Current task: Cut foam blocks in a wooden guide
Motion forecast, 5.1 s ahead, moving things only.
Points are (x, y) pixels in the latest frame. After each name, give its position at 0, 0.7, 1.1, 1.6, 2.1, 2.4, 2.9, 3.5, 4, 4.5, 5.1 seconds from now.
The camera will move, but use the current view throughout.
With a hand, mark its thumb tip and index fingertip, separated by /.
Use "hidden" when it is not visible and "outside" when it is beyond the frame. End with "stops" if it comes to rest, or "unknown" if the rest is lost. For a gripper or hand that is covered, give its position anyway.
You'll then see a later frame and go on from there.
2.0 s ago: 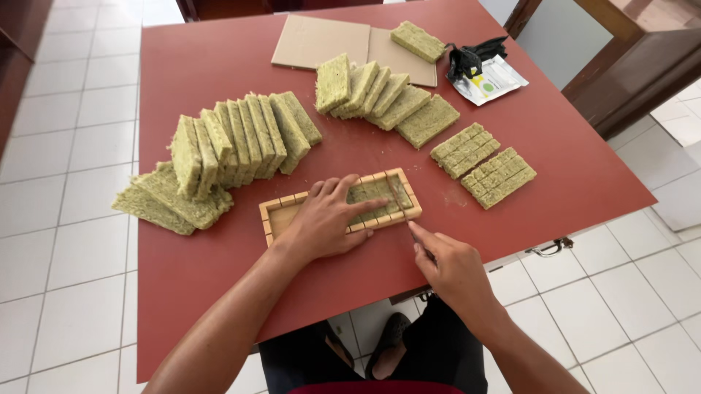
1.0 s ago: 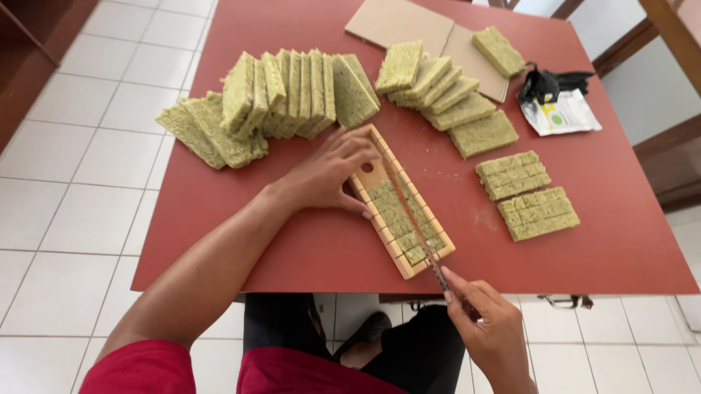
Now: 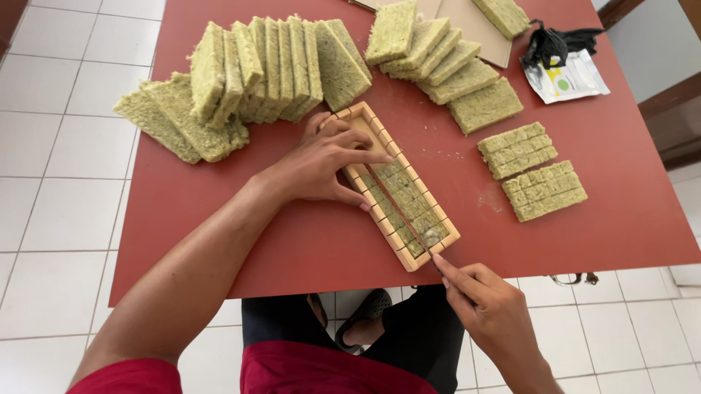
thin hacksaw blade: (414, 232) (416, 235) (420, 238) (423, 239) (428, 244) (428, 242) (450, 231) (439, 225) (433, 218) stops
left hand: (370, 208)/(390, 162) (369, 213)/(389, 135) (369, 209)/(387, 167) (371, 211)/(391, 171) (371, 211)/(390, 171) (370, 211)/(392, 168) (372, 211)/(394, 139) (379, 219)/(394, 195) stops
right hand: (451, 282)/(436, 255) (455, 290)/(441, 262) (457, 290)/(441, 261) (459, 290)/(444, 261) (464, 294)/(447, 266) (460, 293)/(447, 265) (485, 290)/(480, 263) (469, 274)/(459, 247) (467, 268)/(457, 242) (466, 272)/(457, 249) (467, 270)/(458, 251)

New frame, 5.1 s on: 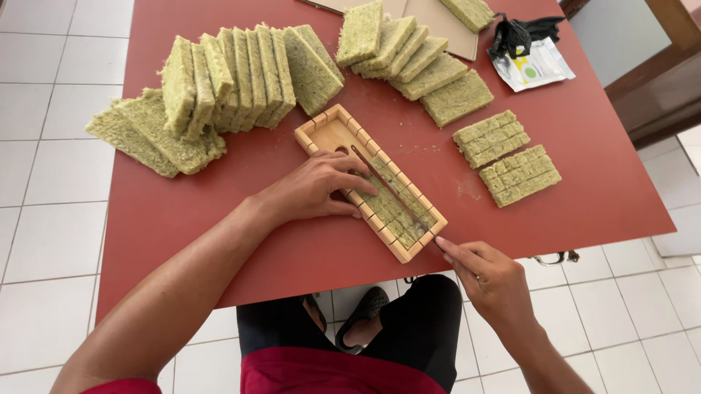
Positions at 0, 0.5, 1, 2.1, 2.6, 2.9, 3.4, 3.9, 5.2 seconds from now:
slotted wooden cutting guide: (371, 184) (372, 184) (374, 185) (372, 181) (364, 179) (366, 180) (357, 176) (358, 183) (363, 192)
thin hacksaw blade: (411, 212) (418, 217) (425, 223) (464, 232) (433, 166) (426, 176) (404, 159) stops
yellow-green foam slab: (391, 204) (394, 203) (395, 205) (394, 198) (392, 190) (393, 191) (389, 189) (381, 191) (400, 202)
left hand: (361, 214)/(374, 196) (361, 213)/(376, 198) (361, 213)/(378, 197) (362, 207)/(379, 191) (360, 207)/(373, 161) (355, 168)/(351, 152) (379, 164)/(349, 140) (369, 154)/(350, 164) (381, 172)/(377, 179)
right hand: (451, 259)/(441, 241) (461, 263)/(447, 243) (466, 269)/(454, 248) (493, 264)/(486, 244) (477, 193)/(467, 185) (458, 188)/(457, 178) (387, 241)/(426, 165) (389, 238)/(434, 167) (397, 246)/(445, 177)

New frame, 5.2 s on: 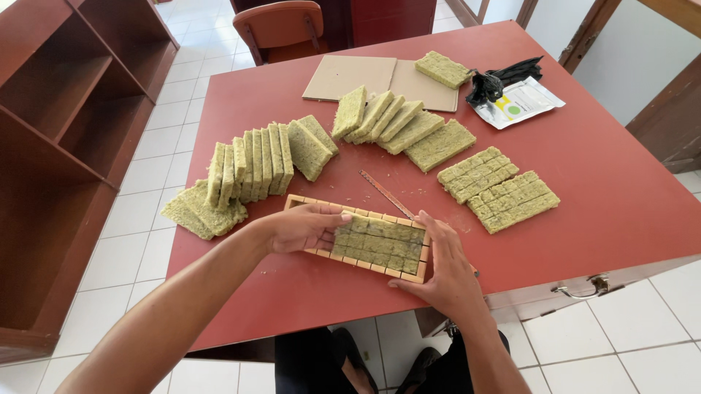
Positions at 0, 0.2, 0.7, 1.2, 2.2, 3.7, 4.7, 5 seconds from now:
slotted wooden cutting guide: (355, 239) (352, 241) (349, 252) (351, 254) (346, 254) (349, 254) (347, 248) (347, 246)
yellow-green foam slab: (378, 242) (376, 245) (373, 245) (370, 245) (387, 219) hidden (507, 169) (507, 169)
yellow-green foam slab: (308, 151) (308, 151) (308, 151) (308, 151) (308, 151) (308, 151) (355, 243) (366, 237)
left hand: (357, 218)/(355, 224) (351, 218)/(356, 230) (365, 181)/(387, 235) (354, 166)/(390, 230) (297, 170)/(353, 195) (320, 271)/(334, 218) (313, 276)/(318, 202) (313, 272)/(319, 199)
right hand: (391, 284)/(421, 216) (392, 287)/(419, 216) (391, 290)/(418, 213) (393, 292)/(413, 214) (386, 245)/(388, 190) (393, 143)/(407, 116) (382, 237)/(376, 225) (391, 233)/(388, 220)

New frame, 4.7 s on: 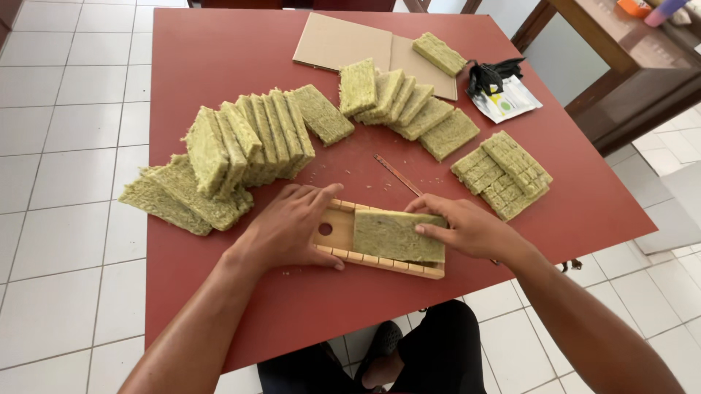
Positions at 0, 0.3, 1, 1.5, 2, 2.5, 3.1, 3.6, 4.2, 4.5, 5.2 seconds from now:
slotted wooden cutting guide: (372, 239) (371, 236) (372, 235) (372, 237) (372, 236) (369, 215) (368, 212) (364, 208) (368, 212) stops
thin hacksaw blade: (414, 189) (414, 189) (414, 189) (414, 189) (414, 189) (414, 189) (441, 202) (441, 205) (348, 256) (353, 250) (360, 244)
yellow-green foam slab: (399, 236) (406, 229) (392, 235) (381, 238) (385, 243) (387, 210) (385, 207) (379, 203) (383, 205) stops
left hand: (340, 272)/(341, 187) (338, 267)/(343, 184) (338, 268)/(346, 177) (344, 272)/(346, 177) (342, 272)/(345, 175) (352, 255)/(331, 184) (351, 254)/(334, 183) (356, 250)/(341, 204) (357, 254)/(348, 208) (359, 255)/(352, 211) (358, 254)/(353, 212)
right hand: (419, 228)/(407, 215) (426, 224)/(416, 209) (418, 235)/(408, 220) (377, 232)/(365, 219) (374, 235)/(355, 237) (472, 248)/(475, 228) (451, 217)/(450, 208) (487, 236)/(482, 217) (406, 279)/(393, 240) (404, 276)/(387, 235) (393, 274)/(379, 237)

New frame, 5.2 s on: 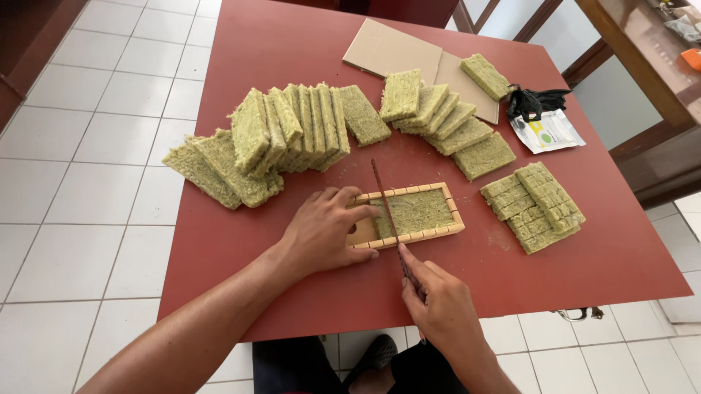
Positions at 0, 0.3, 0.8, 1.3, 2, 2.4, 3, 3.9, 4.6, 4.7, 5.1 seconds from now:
thin hacksaw blade: (395, 235) (397, 236) (398, 234) (399, 238) (401, 247) (400, 247) (418, 242) (415, 233) (413, 234) (415, 240) (415, 242)
left hand: (376, 256)/(378, 214) (375, 256)/(377, 208) (375, 256)/(378, 207) (375, 253)/(377, 208) (375, 252)/(377, 207) (373, 251)/(378, 205) (383, 263)/(393, 214) stops
right hand: (407, 283)/(400, 243) (409, 284)/(401, 243) (409, 279)/(400, 240) (409, 284)/(400, 245) (409, 290)/(400, 252) (408, 288)/(400, 251) (425, 282)/(419, 248) (421, 275)/(413, 241) (420, 278)/(412, 244) stops

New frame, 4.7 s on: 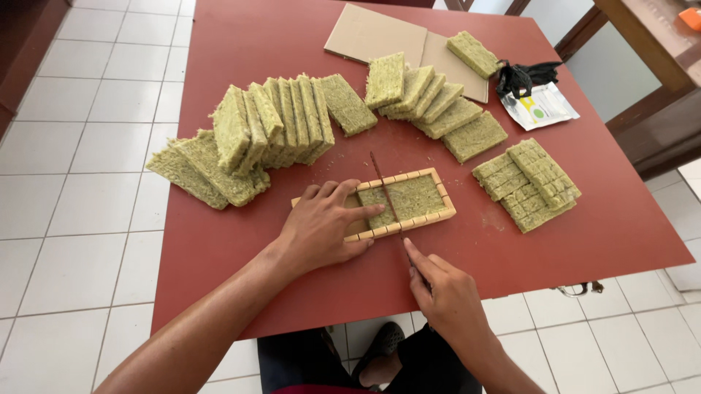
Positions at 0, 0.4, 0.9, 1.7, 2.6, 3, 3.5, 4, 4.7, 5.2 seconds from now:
thin hacksaw blade: (401, 228) (401, 228) (417, 213) (410, 224) (408, 221) (406, 220) (408, 227) (408, 230) (423, 221) (414, 223)
left hand: (373, 240)/(383, 210) (373, 240)/(384, 208) (370, 242)/(382, 212) (379, 240)/(391, 209) (379, 240)/(392, 209) (377, 240)/(391, 210) (377, 241)/(391, 212) (376, 240)/(391, 211) (392, 251)/(402, 205) (388, 243)/(400, 211)
right hand: (414, 273)/(406, 238) (413, 270)/(406, 235) (429, 256)/(424, 222) (424, 263)/(416, 232) (421, 261)/(413, 229) (419, 262)/(412, 230) (421, 271)/(414, 237) (422, 272)/(414, 239) (434, 258)/(428, 228) (424, 261)/(418, 232)

